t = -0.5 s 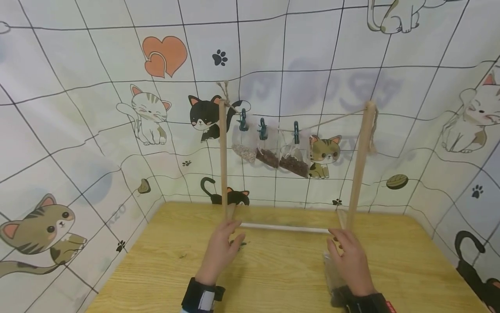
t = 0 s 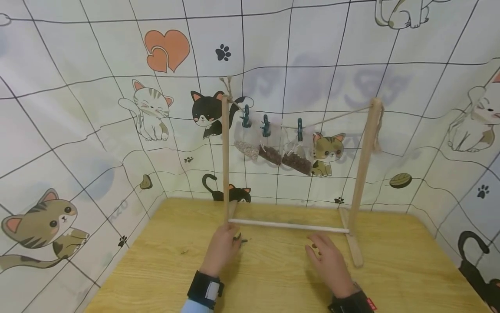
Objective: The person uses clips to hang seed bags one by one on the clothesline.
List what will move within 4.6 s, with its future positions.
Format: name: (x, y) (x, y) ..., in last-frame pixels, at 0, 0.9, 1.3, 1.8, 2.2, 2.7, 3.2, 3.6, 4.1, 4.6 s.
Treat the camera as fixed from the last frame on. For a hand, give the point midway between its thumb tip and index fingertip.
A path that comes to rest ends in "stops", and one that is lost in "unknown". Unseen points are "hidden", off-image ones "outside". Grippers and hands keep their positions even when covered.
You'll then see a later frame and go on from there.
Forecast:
dark green clip: (241, 240) (241, 245) (241, 247) (259, 237) (279, 244) (283, 248) (278, 245) (276, 244) (275, 244) (281, 245)
clear bag of black seeds: (355, 285) (355, 285) (355, 285) (355, 285) (355, 285) (355, 285) (355, 285) (355, 285) (338, 280) (351, 287)
left hand: (242, 236) (242, 248) (242, 249) (265, 237) (283, 244) (285, 246) (279, 243) (277, 241) (277, 241) (282, 243)
right hand: (309, 242) (286, 254) (286, 255) (285, 247) (285, 246) (287, 248) (304, 244) (337, 251) (336, 265) (338, 263)

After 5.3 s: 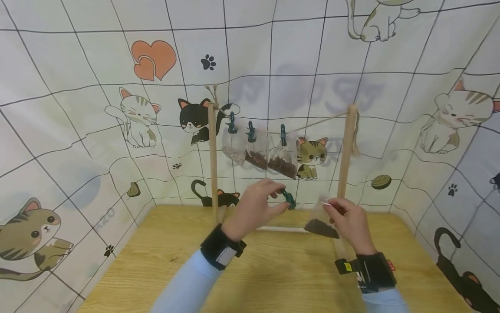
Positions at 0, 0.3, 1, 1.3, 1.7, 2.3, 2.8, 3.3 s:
dark green clip: (289, 199) (295, 167) (312, 124) (315, 114) (313, 120) (315, 127) stops
clear bag of black seeds: (322, 219) (328, 201) (331, 164) (332, 155) (331, 150) (328, 149) (323, 147) (319, 150)
left hand: (290, 198) (299, 166) (315, 125) (316, 114) (314, 114) (317, 118) (319, 118) (318, 124)
right hand: (328, 207) (331, 184) (334, 145) (335, 136) (335, 132) (332, 131) (329, 131) (328, 134)

